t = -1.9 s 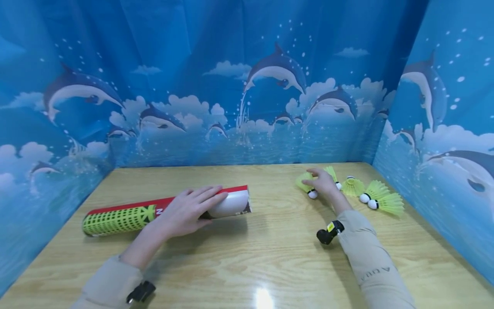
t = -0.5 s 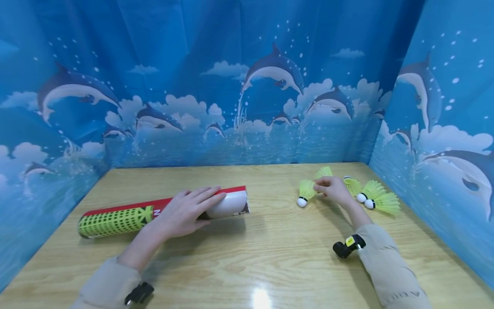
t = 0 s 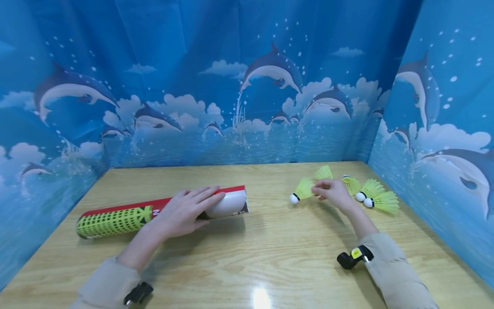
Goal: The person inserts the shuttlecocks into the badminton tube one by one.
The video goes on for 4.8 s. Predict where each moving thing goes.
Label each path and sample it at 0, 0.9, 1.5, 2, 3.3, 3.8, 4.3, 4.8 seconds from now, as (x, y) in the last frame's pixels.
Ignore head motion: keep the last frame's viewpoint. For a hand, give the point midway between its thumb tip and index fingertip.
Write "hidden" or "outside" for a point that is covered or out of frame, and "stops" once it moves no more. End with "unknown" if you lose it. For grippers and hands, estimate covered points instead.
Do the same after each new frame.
yellow shuttlecock: (303, 191) (270, 192) (254, 194) (251, 193) hidden hidden hidden hidden
right hand: (312, 188) (282, 192) (262, 199) (257, 200) (248, 203) (248, 203) (254, 198) (280, 194)

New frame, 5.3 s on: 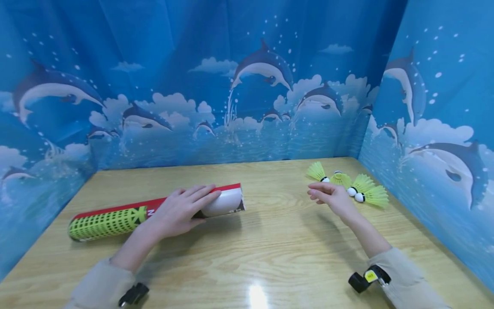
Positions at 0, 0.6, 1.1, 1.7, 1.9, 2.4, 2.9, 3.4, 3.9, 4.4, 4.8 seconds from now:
yellow shuttlecock: (374, 197) (374, 197) (374, 197) (373, 197) (373, 199) (374, 199) (357, 188) (325, 186) (287, 188) (265, 191) (252, 193)
right hand: (310, 189) (353, 184) (381, 183) (387, 191) (385, 195) (381, 194) (364, 185) (333, 183) (296, 184) (274, 188) (258, 191)

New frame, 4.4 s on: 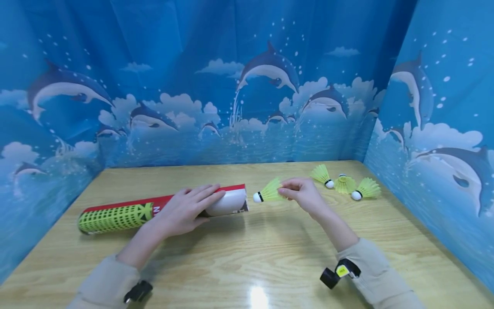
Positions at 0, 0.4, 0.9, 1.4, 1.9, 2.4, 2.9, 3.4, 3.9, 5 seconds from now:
yellow shuttlecock: (269, 191) (256, 194) (250, 194) (249, 195) hidden hidden hidden hidden hidden hidden
right hand: (278, 189) (262, 192) (253, 192) (250, 194) (245, 197) (243, 199) (245, 202) (267, 201) (306, 194) (378, 178)

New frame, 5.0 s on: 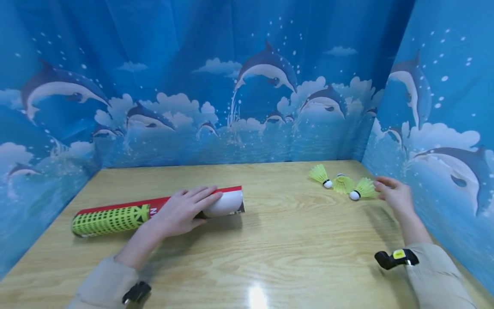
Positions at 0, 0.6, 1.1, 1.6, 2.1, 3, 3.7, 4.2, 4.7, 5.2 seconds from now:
yellow shuttlecock: (364, 189) (364, 189) (365, 194) (362, 187) (342, 185) (302, 189) (272, 194) (255, 198) (250, 197) (249, 199)
right hand: (376, 178) (377, 182) (375, 191) (372, 185) (354, 183) (314, 188) (284, 193) (265, 198) (256, 200) (252, 203)

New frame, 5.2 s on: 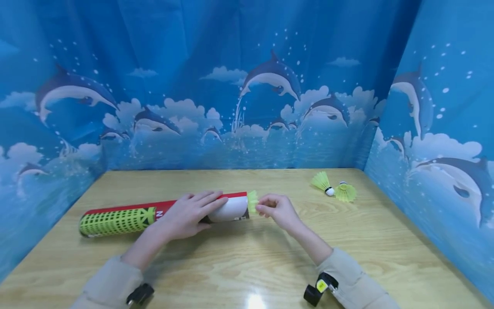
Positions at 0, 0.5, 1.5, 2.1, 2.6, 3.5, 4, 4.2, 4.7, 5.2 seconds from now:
right hand: (255, 207) (254, 206) (246, 207) (245, 208) (257, 205) (330, 184) (353, 181) (355, 183) (354, 187) (356, 188)

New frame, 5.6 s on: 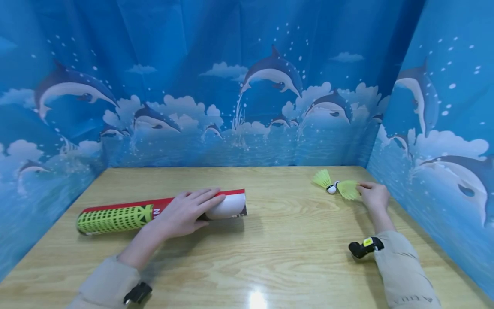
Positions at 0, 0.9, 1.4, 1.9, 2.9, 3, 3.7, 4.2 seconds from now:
yellow shuttlecock: (347, 190) (322, 188) (300, 190) (276, 196) (254, 204) (253, 204) stops
right hand: (358, 184) (334, 183) (310, 185) (286, 191) (257, 198) (256, 198) (254, 197) (250, 199)

